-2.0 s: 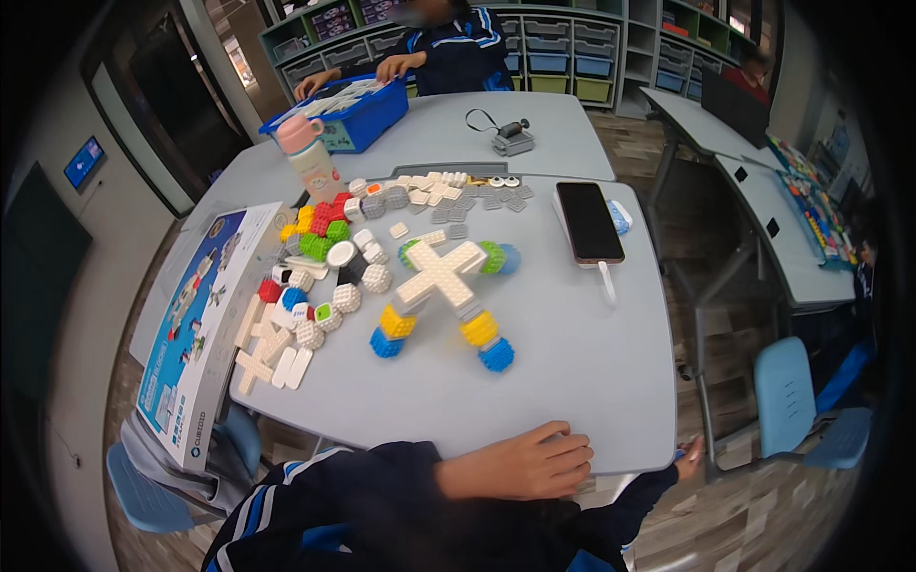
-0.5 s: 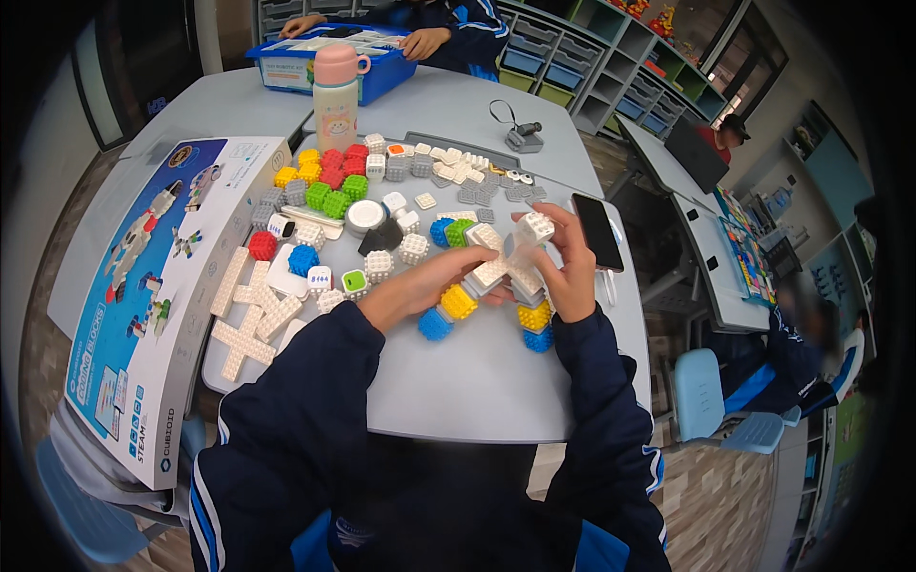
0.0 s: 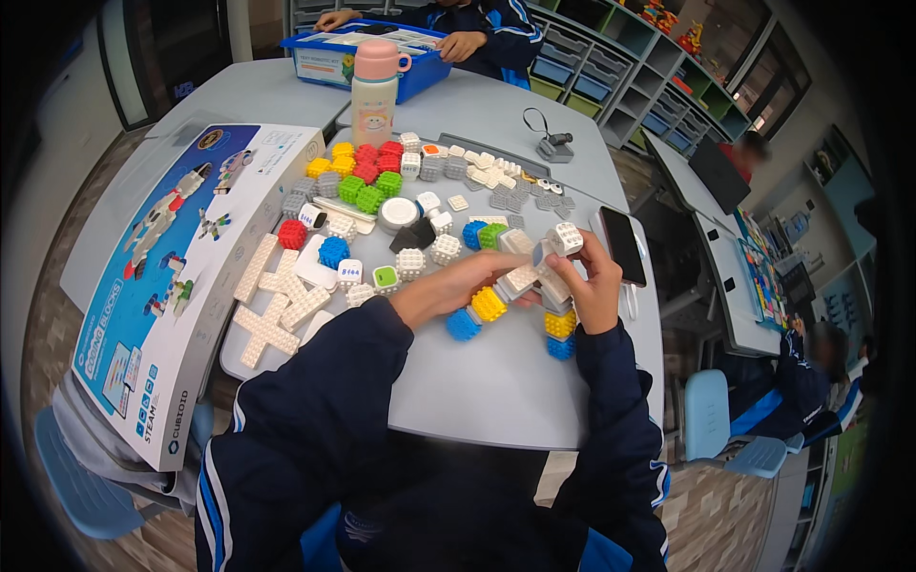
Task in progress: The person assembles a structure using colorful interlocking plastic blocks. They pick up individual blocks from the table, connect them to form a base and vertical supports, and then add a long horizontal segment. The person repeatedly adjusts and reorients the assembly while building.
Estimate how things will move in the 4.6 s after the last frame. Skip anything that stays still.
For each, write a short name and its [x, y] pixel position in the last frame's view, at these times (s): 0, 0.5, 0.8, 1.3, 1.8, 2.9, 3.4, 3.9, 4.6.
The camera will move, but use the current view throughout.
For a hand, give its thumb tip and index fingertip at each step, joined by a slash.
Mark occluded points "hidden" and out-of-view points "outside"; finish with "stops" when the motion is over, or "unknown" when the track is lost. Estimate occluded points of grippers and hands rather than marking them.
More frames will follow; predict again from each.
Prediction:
white two-cube module with blue face: [557, 246] [560, 245] [560, 245] [560, 243] [562, 246] [563, 246] [574, 244] [591, 245] [578, 246]
left hand: [529, 253]/[541, 271] [533, 257]/[544, 273] [532, 254]/[544, 276] [533, 254]/[544, 266] [533, 249]/[547, 274] [535, 250]/[547, 272] [539, 243]/[554, 263] [552, 254]/[559, 275] [548, 253]/[556, 273]
right hand: [547, 259]/[561, 234] [549, 255]/[569, 247] [548, 265]/[564, 252] [549, 267]/[559, 251] [551, 270]/[565, 254] [554, 272]/[564, 253] [566, 271]/[572, 245] [581, 269]/[585, 241] [567, 273]/[581, 249]

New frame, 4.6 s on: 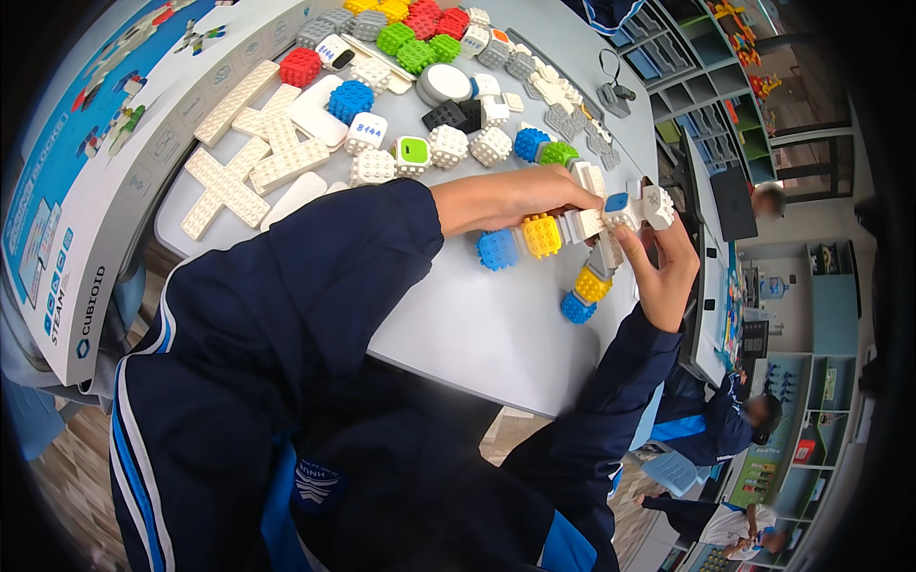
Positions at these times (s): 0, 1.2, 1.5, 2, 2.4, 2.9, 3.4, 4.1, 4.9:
white cross block structure with colorful legs: [584, 219] [583, 222] [583, 222] [583, 222] [582, 221] [582, 222] [623, 194] [647, 199] [621, 178]
white two-cube module with blue face: [638, 209] [635, 206] [635, 206] [635, 215] [634, 216] [632, 210] [679, 236] [655, 258] [628, 238]
left hand: [606, 201]/[600, 224] [600, 196]/[601, 223] [601, 197]/[600, 224] [602, 199]/[603, 226] [602, 196]/[605, 223] [601, 198]/[601, 225] [637, 219]/[616, 244] [612, 235]/[630, 220] [596, 218]/[597, 212]
right hand: [617, 231]/[637, 213] [609, 224]/[634, 215] [612, 228]/[636, 216] [618, 240]/[631, 217] [618, 240]/[628, 212] [615, 235]/[630, 213] [641, 246]/[665, 217] [635, 248]/[674, 224] [616, 248]/[652, 214]

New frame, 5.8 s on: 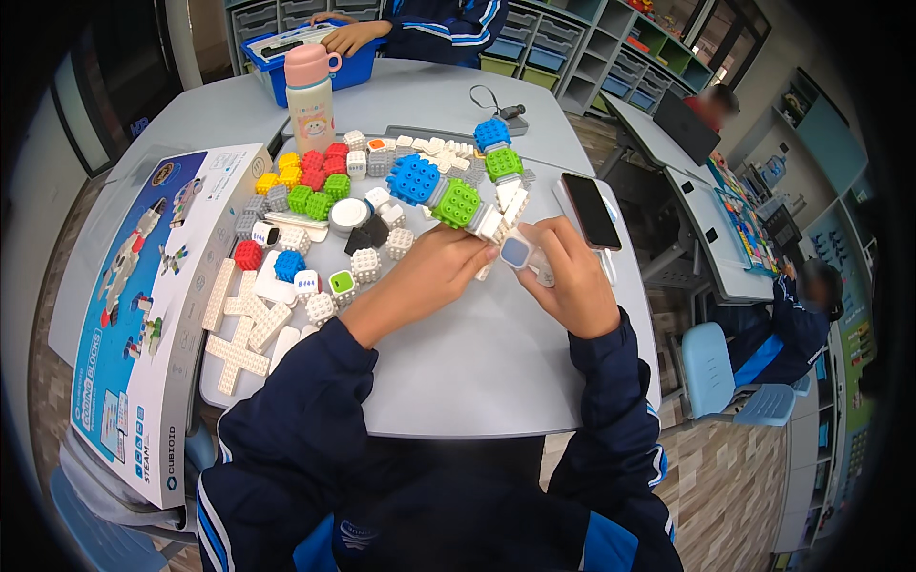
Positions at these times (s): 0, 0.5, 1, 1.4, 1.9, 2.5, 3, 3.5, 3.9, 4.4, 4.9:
white cross block structure with colorful legs: [492, 212] [494, 214] [491, 214] [492, 211] [491, 223] [514, 261] [533, 275] [525, 282] [511, 275] stops
white two-cube module with blue face: [524, 255] [519, 254] [530, 260] [594, 220] [574, 204] [575, 213] [580, 190] [576, 178] [571, 183] [580, 209] [573, 217]
left hand: [495, 255]/[491, 250] [494, 256]/[491, 251] [505, 260]/[493, 263] [476, 208]/[496, 218] [479, 217]/[504, 219] [508, 257]/[528, 262] [511, 261]/[541, 264] [517, 268]/[540, 273] [503, 259]/[525, 269] [496, 263]/[524, 261] [503, 268]/[532, 264]
right hand: [526, 268]/[524, 227] [531, 267]/[522, 229] [525, 274]/[528, 237] [579, 233]/[594, 211] [584, 215]/[567, 195] [575, 237]/[567, 184] [609, 209]/[553, 151] [604, 189]/[553, 138] [592, 190]/[552, 145] [580, 254]/[569, 188] [576, 261]/[565, 198]

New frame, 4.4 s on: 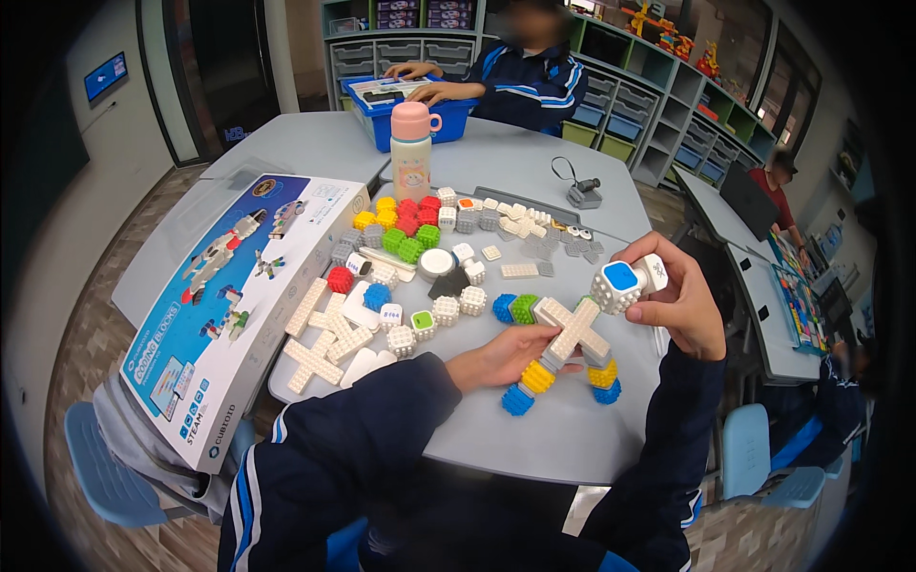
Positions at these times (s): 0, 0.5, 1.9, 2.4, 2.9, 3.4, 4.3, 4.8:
white cross block structure with colorful legs: [571, 332] [574, 335] [560, 292] [589, 274] [579, 278] [596, 310] [599, 292] [602, 295]
white two-cube module with blue face: [630, 282] [624, 288] [634, 338] [650, 342] [639, 342] [649, 362] [640, 348] [645, 347]
left hand: [558, 323]/[583, 325] [564, 328]/[590, 328] [562, 354]/[594, 295] [575, 346]/[590, 301] [550, 352]/[572, 315] [596, 385]/[637, 303] [598, 366]/[626, 300] [596, 359]/[631, 296]
right hand: [626, 319]/[623, 263] [623, 326]/[620, 271] [640, 356]/[641, 316] [646, 361]/[658, 337] [645, 367]/[650, 349] [645, 388]/[654, 389] [646, 373]/[653, 360] [644, 368]/[663, 345]

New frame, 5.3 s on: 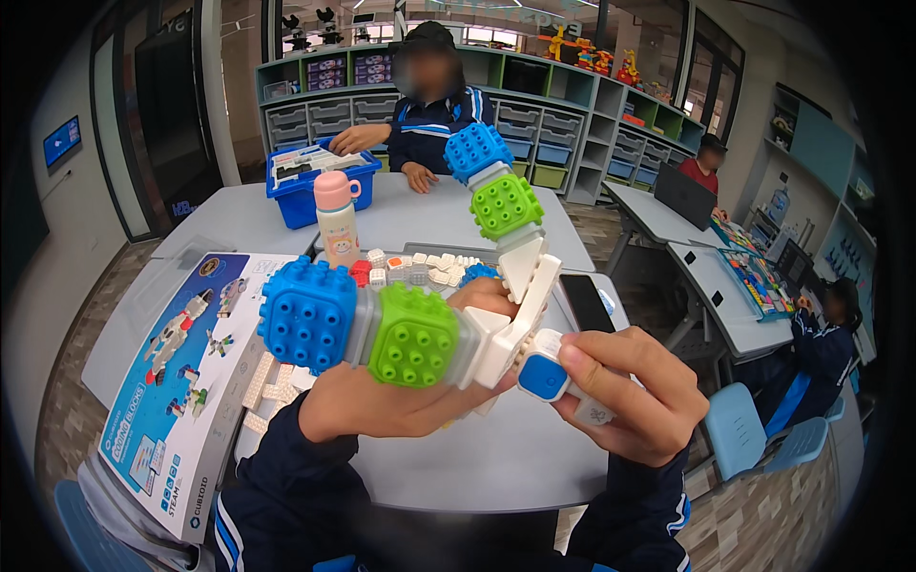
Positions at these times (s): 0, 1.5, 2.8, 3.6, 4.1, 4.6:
white cross block structure with colorful legs: [490, 332] [492, 345] [493, 342] [472, 330] [480, 301] [492, 307]
white two-cube module with blue face: [563, 378] [521, 320] [539, 359] stops
left hand: [506, 381]/[532, 321] [492, 319]/[514, 336] [484, 311]/[463, 309] [480, 314]/[458, 312] [481, 287]/[477, 279] [488, 283]/[487, 267]
right hand: [561, 384]/[566, 352] [521, 338]/[525, 304] [531, 355]/[538, 342] [499, 327]/[494, 302] [504, 303]/[506, 267] [493, 307]/[512, 264]

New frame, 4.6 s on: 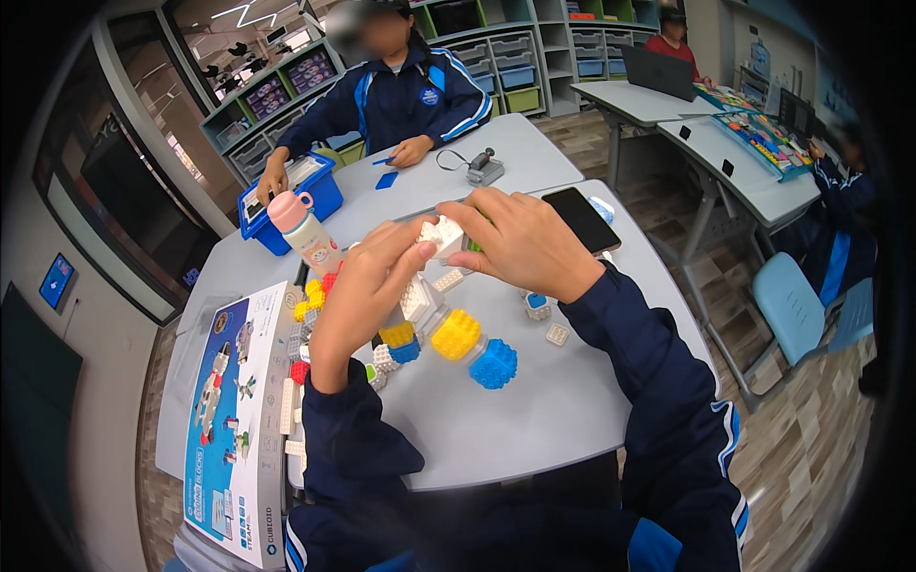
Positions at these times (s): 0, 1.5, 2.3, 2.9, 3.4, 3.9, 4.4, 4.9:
white cross block structure with colorful legs: [434, 272] [467, 295] [472, 295] [475, 293] [461, 294] [443, 282] [469, 285] [457, 284]
left hand: [428, 247]/[429, 228] [446, 250]/[449, 224] [449, 245]/[451, 220] [451, 251]/[455, 220] [470, 248]/[472, 217] [457, 247]/[461, 242] [469, 249]/[460, 240] [422, 288]/[433, 310]
right hand: [452, 266]/[452, 215] [477, 267]/[485, 218] [485, 261]/[497, 222] [482, 260]/[501, 220] [487, 253]/[499, 212] [467, 269]/[473, 230] [488, 270]/[487, 240] [531, 288]/[563, 275]

